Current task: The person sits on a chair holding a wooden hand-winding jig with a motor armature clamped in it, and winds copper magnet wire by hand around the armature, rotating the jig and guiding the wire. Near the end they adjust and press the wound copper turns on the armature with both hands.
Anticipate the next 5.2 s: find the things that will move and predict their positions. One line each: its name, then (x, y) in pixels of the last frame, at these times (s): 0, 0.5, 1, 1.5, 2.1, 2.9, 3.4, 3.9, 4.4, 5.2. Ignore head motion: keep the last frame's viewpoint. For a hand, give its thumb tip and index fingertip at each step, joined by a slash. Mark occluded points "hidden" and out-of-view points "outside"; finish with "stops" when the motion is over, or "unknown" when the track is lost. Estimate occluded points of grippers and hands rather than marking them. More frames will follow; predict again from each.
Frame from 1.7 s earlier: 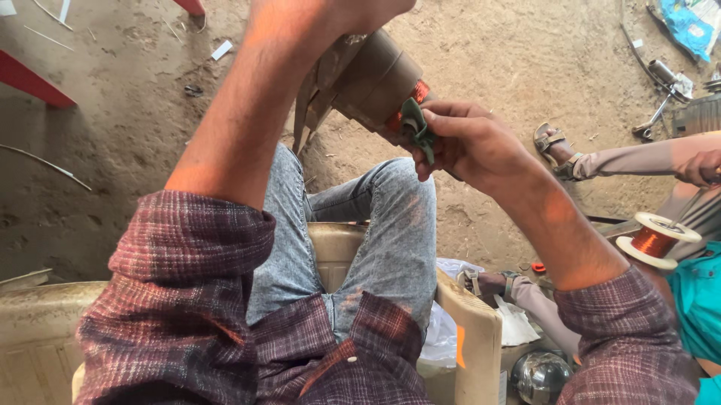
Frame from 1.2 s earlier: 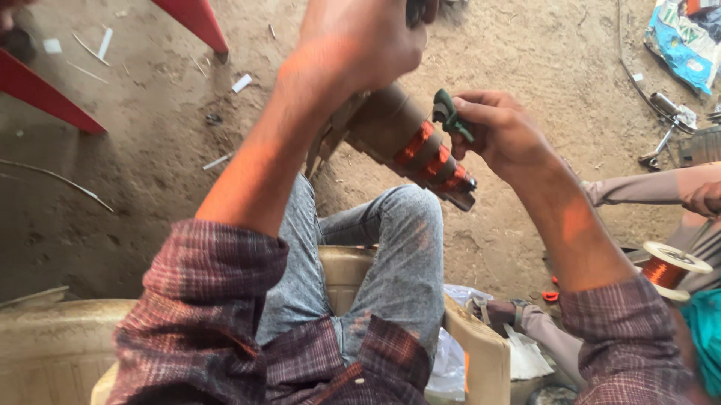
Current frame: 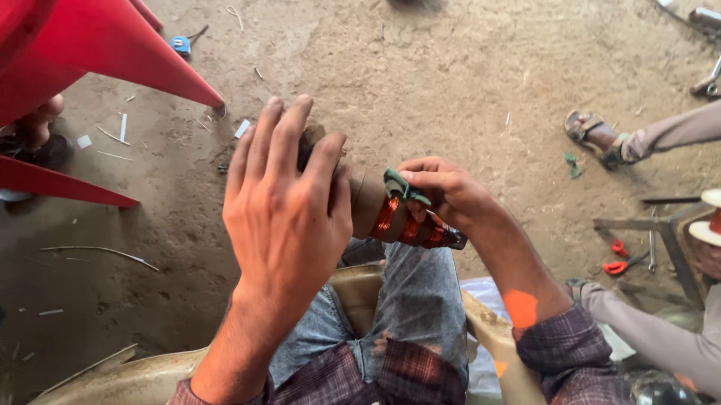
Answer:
wooden winding jig with copper coils: (363, 200) (301, 191) (329, 187) (320, 179) (332, 184) (337, 181) (350, 178) (350, 173) (346, 173) (323, 162)
small green cloth: (401, 187) (421, 202) (412, 187) (412, 184) (495, 142) (469, 202) (467, 183) (463, 161) (438, 179) (425, 156)
thin copper wire strand: hidden hidden hidden hidden hidden (432, 200) (420, 196) (408, 191) (393, 202) (376, 188)
left hand: (342, 167)/(338, 138) (389, 212)/(396, 175) (392, 206)/(389, 171) (380, 193)/(380, 183) (391, 197)/(391, 189) (395, 197)/(395, 189) (402, 201)/(403, 188) (408, 198)/(403, 177) (406, 197)/(398, 177) (407, 191)/(389, 171)
right hand: (408, 173)/(396, 179) (414, 178)/(396, 181) (420, 173)/(405, 175) (418, 170)/(408, 180) (516, 128)/(487, 125) (441, 196)/(442, 187) (437, 181)/(435, 174) (426, 160)/(425, 160) (399, 180)/(399, 182) (390, 160)/(391, 160)

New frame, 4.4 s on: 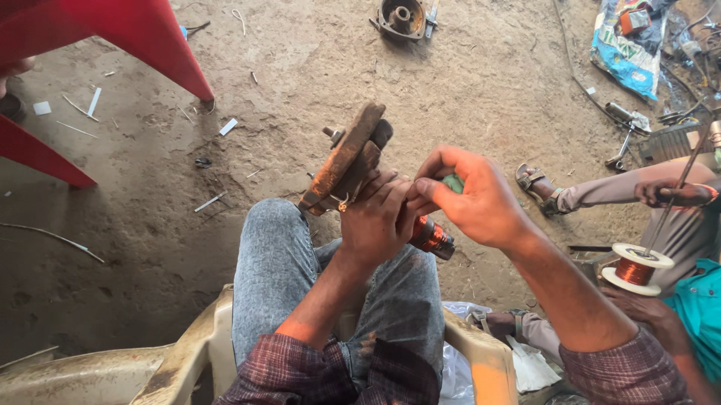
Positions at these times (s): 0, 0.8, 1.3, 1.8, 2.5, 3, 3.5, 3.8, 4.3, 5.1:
wooden winding jig with copper coils: (360, 174) (346, 159) (341, 160) (336, 157) (346, 160) (351, 157) (352, 155) (358, 167) (358, 164) (356, 154)
small green cloth: (453, 183) (441, 164) (451, 148) (447, 144) (446, 193) hidden hidden hidden hidden hidden
thin copper wire strand: (410, 200) (394, 187) (405, 167) (403, 164) hidden hidden hidden (415, 173) hidden hidden
left hand: (412, 202)/(408, 182) (418, 195)/(403, 175) (401, 183)/(395, 172) (389, 187)/(388, 183) (392, 191)/(395, 186) (397, 190)/(399, 184) (397, 191)/(399, 183) (402, 200)/(405, 192) (403, 201)/(406, 191) (397, 195)/(401, 180)
right hand: (418, 182)/(417, 184) (410, 164)/(409, 164) (424, 145)/(423, 148) (423, 141)/(421, 143) (429, 197)/(429, 190) (433, 226)/(433, 218) (443, 224)/(437, 214) (424, 159)/(426, 156) (434, 205)/(429, 198) (432, 185)/(432, 182)

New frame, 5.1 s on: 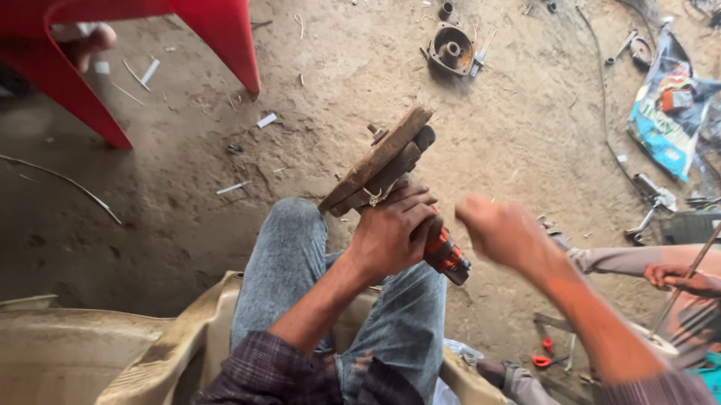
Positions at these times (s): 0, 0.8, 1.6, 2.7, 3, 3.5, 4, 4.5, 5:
wooden winding jig with copper coils: (394, 174) (394, 172) (377, 172) (363, 175) (360, 167) (357, 163) (361, 165) (350, 174) (360, 166)
small green cloth: hidden hidden (478, 239) (442, 192) (463, 211) (482, 247) (476, 234) (461, 230) (463, 199)
left hand: (427, 222)/(434, 209) (427, 223)/(432, 213) (419, 214)/(423, 207) (410, 215)/(412, 208) (404, 207)/(409, 203) (401, 202)/(404, 198) (400, 203)/(403, 199) (394, 202)/(396, 197) (399, 201)/(403, 195)
right hand: (461, 219)/(462, 216) (466, 256)/(464, 248) (450, 239)/(450, 228) (421, 187)/(426, 183) (445, 196)/(445, 185) (496, 226)/(478, 228) (482, 243)/(464, 223) (463, 238)/(464, 226) (480, 205)/(478, 194)

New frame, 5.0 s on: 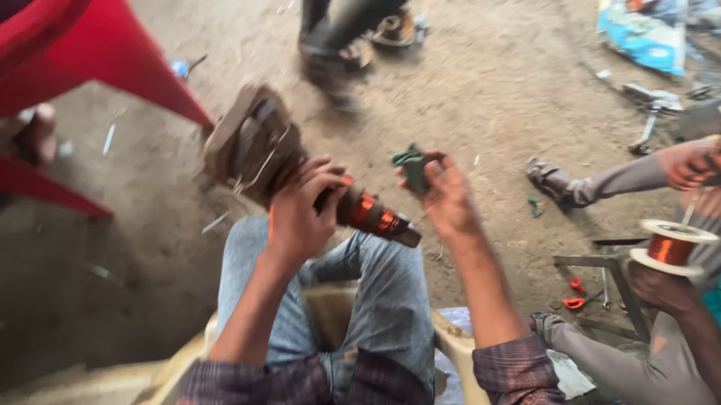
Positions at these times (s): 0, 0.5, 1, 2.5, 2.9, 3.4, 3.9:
small green cloth: (412, 168) (408, 180) (409, 189) (414, 162) (370, 163) (394, 190) (400, 197)
right hand: (430, 169)/(427, 159) (403, 184)/(399, 158) (418, 176)/(405, 162) (411, 161)/(417, 139) (375, 159)/(373, 149) (400, 195)/(387, 189) (401, 197)/(393, 188)

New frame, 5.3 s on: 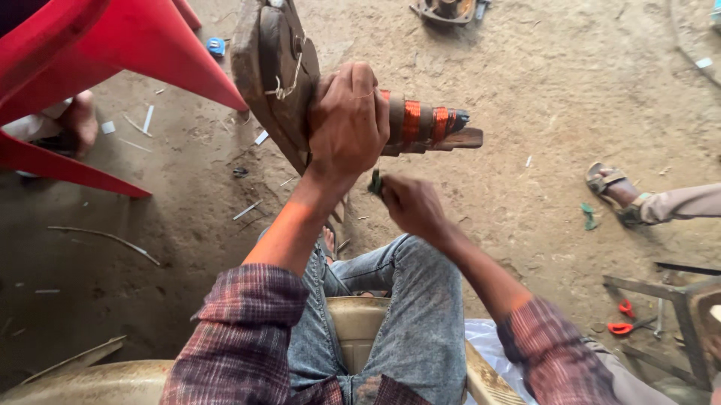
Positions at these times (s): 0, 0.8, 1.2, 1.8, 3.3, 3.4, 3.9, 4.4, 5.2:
wooden winding jig with copper coils: (315, 101) (309, 134) (335, 136) (307, 119) (287, 157) (287, 144) (329, 140) (288, 135) (296, 154)
small green cloth: (375, 183) (405, 140) (424, 110) (391, 195) hidden hidden (420, 116) (394, 167) (364, 225)
thin copper wire strand: hidden hidden (419, 140) hidden hidden hidden (401, 146) hidden hidden
left hand: (382, 92)/(373, 87) (373, 140)/(363, 127) (394, 156)/(384, 141) (370, 124)/(360, 120) (349, 164)/(349, 148) (349, 153)/(349, 137) (382, 161)/(378, 151) (356, 145)/(351, 131) (355, 156)/(348, 132)
right hand: (383, 187)/(383, 187) (388, 199)/(388, 200) (443, 110)/(434, 109) (419, 211)/(409, 207) (368, 172)/(367, 169) (360, 212)/(360, 208) (431, 118)/(421, 117) (356, 204)/(351, 197) (362, 179)/(355, 169)

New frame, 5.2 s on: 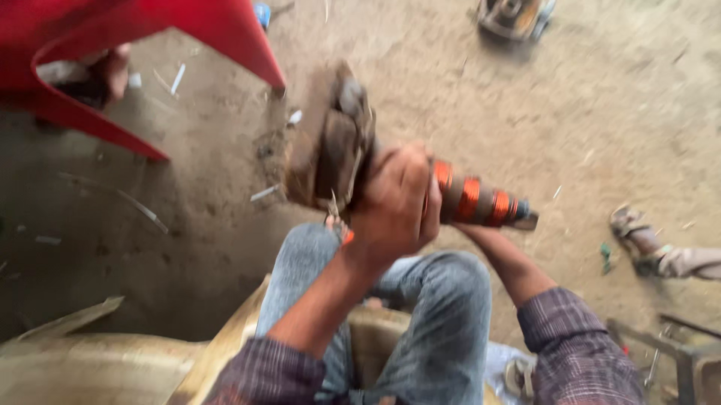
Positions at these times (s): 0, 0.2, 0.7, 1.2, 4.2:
wooden winding jig with copper coils: (366, 163) (373, 139) (392, 164) (422, 156) hidden
small green cloth: (408, 243) (397, 252) (482, 121) hidden (591, 116)
left hand: (433, 178)/(431, 151) (441, 156)/(438, 136) (453, 187)/(451, 166) (436, 113)/(401, 50) unknown
right hand: (408, 191)/(402, 178) (414, 256)/(415, 254) (484, 114)/(480, 113) (411, 168)/(415, 156) (589, 115)/(588, 142)

